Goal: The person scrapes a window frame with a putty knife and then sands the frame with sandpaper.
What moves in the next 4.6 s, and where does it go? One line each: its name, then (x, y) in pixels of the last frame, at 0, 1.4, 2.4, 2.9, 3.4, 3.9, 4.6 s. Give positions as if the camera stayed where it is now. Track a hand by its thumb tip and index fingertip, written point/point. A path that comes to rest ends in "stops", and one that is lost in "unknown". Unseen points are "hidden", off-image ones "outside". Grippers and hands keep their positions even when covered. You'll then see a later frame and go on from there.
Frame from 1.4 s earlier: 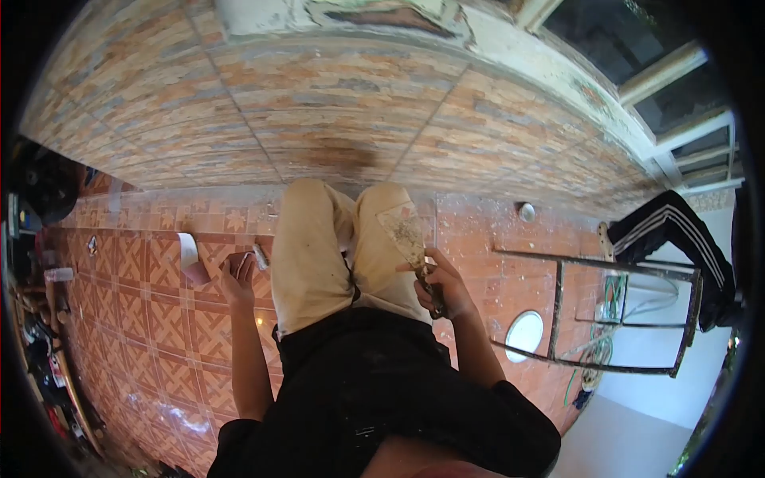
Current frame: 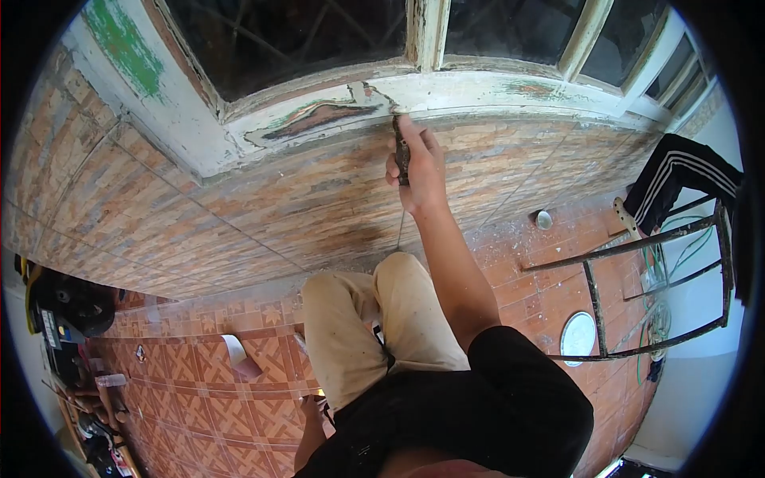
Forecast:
metal putty knife with dark handle: (399, 141) (410, 138) (458, 225) (465, 305) (455, 286) stops
red-brown sandpaper sheet with grey back: hidden hidden hidden hidden hidden (291, 372) (275, 398)
left hand: (311, 392)/(310, 391) (313, 381)/(313, 381) (314, 383)/(316, 383) (304, 375)/(307, 376) (311, 403)/(314, 405) (293, 365)/(291, 364) (278, 389)/(271, 390)
right hand: (416, 114)/(399, 131) (410, 96)/(394, 133) (461, 244)/(458, 235) (478, 315)/(475, 315) (471, 312)/(471, 306) (467, 316)/(465, 313) (420, 282)/(425, 278)

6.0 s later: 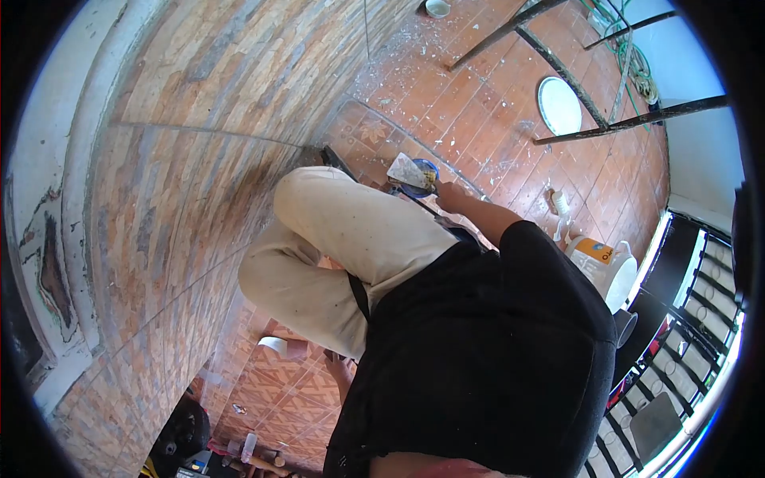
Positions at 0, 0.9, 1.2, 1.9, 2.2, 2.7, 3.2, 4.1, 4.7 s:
metal putty knife with dark handle: (420, 178) (414, 175) (418, 179) (392, 196) (392, 196) (392, 196) hidden hidden hidden
red-brown sandpaper sheet with grey back: (333, 355) (332, 353) (333, 354) (245, 347) (244, 343) (268, 236) (89, 70) (42, 172) (45, 178)
left hand: (323, 343)/(318, 343) (332, 346)/(323, 348) (332, 347)/(328, 350) (250, 361)/(244, 355) (246, 362)/(236, 354) (164, 344)/(151, 343) unknown
right hand: (437, 199)/(437, 187) (435, 194)/(433, 182) (438, 197)/(436, 182) (409, 157)/(414, 132) (295, 247)/(282, 242) (267, 244)/(260, 232) (92, 102)/(82, 72) (64, 199)/(37, 196) (64, 242)/(36, 233)

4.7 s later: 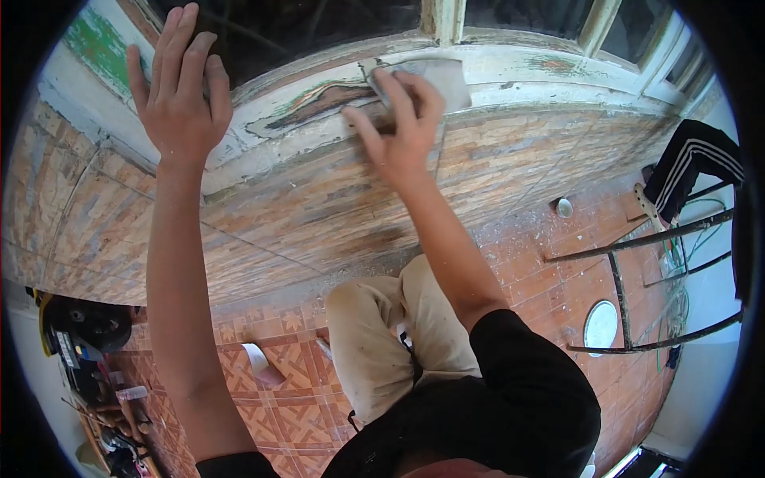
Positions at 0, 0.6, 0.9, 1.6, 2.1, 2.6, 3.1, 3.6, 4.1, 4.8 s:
red-brown sandpaper sheet with grey back: (423, 87) (472, 73) (360, 92) (330, 149) (390, 211) (387, 266) (352, 123) (356, 119) (366, 124) (226, 160)
left hand: (205, 53)/(214, 35) (202, 58)/(214, 38) (204, 62)/(214, 41) (199, 63)/(202, 45) (196, 65)/(201, 48) (227, 101)/(218, 74) (273, 165)/(261, 128) (353, 133)/(318, 99) (380, 144)/(345, 91) (253, 154)/(236, 130)
right hand: (348, 118)/(365, 83) (428, 96)/(437, 70) (379, 115)/(361, 86) (347, 177)/(332, 159) (430, 215)/(408, 195) (413, 263)/(415, 257) (383, 103)/(390, 103) (373, 109)/(382, 111) (381, 109)/(387, 109) outside

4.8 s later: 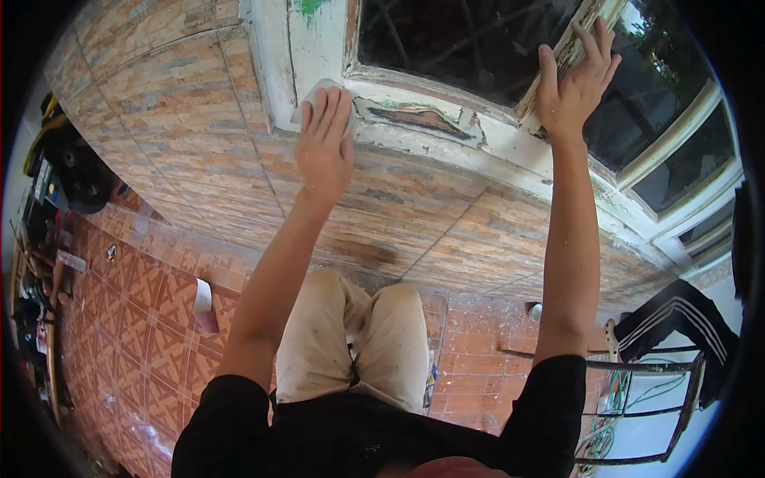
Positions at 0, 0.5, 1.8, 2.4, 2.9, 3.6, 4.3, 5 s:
red-brown sandpaper sheet with grey back: (325, 110) (379, 134) (324, 106) (319, 111) (372, 116) (413, 116) (405, 110) (384, 112)
left hand: (347, 120)/(349, 94) (374, 142)/(398, 123) (315, 120)/(348, 108) (313, 125)/(342, 111) (362, 128)/(390, 115) (392, 128)/(420, 117) (386, 122)/(414, 111) (392, 126)/(419, 112)
right hand: (538, 42)/(576, 21) (544, 46)/(569, 29) (544, 46)/(566, 30) (546, 48)/(566, 32) (550, 51)/(567, 37) (559, 50)/(568, 41) (560, 58)/(568, 46) (558, 61)/(567, 47)

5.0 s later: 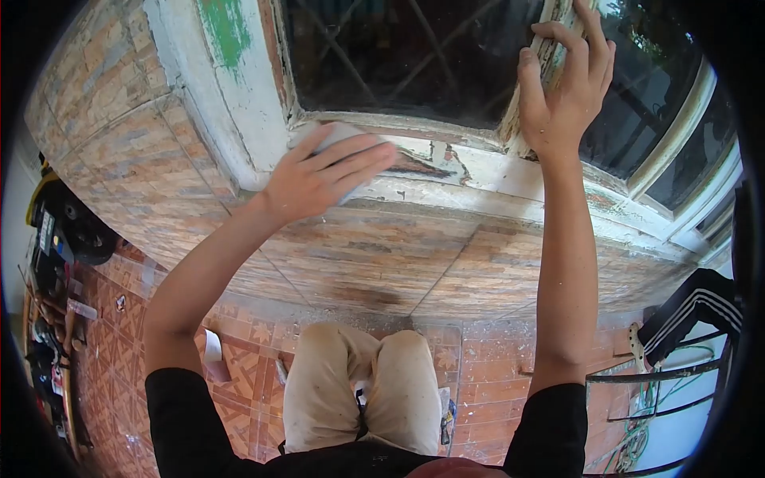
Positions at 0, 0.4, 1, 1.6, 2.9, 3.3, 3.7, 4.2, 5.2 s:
red-brown sandpaper sheet with grey back: (347, 159) (318, 165) (314, 161) (408, 172) (318, 170) (301, 172) (338, 177) (288, 174) (320, 177)
left hand: (359, 173)/(386, 153) (334, 174)/(371, 156) (326, 183)/(361, 164) (398, 189)/(443, 172) (349, 182)/(324, 143) (340, 180)/(313, 147) (355, 199)/(358, 158) (331, 184)/(320, 145) (335, 194)/(346, 154)

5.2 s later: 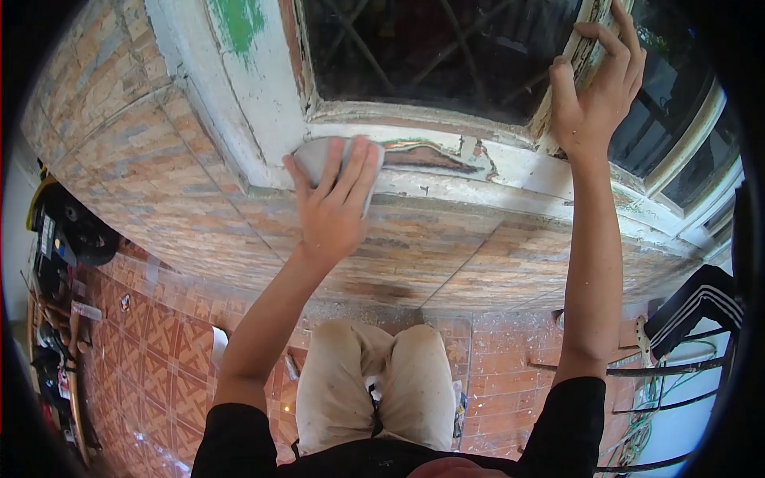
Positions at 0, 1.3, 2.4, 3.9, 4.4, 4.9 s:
red-brown sandpaper sheet with grey back: (337, 171) (343, 171) (336, 167) (344, 169) (341, 181) (355, 165)
left hand: (353, 190)/(365, 147) (365, 190)/(368, 150) (373, 179)/(361, 138) (378, 186)/(370, 145) (373, 190)/(362, 149) (389, 183)/(377, 141)

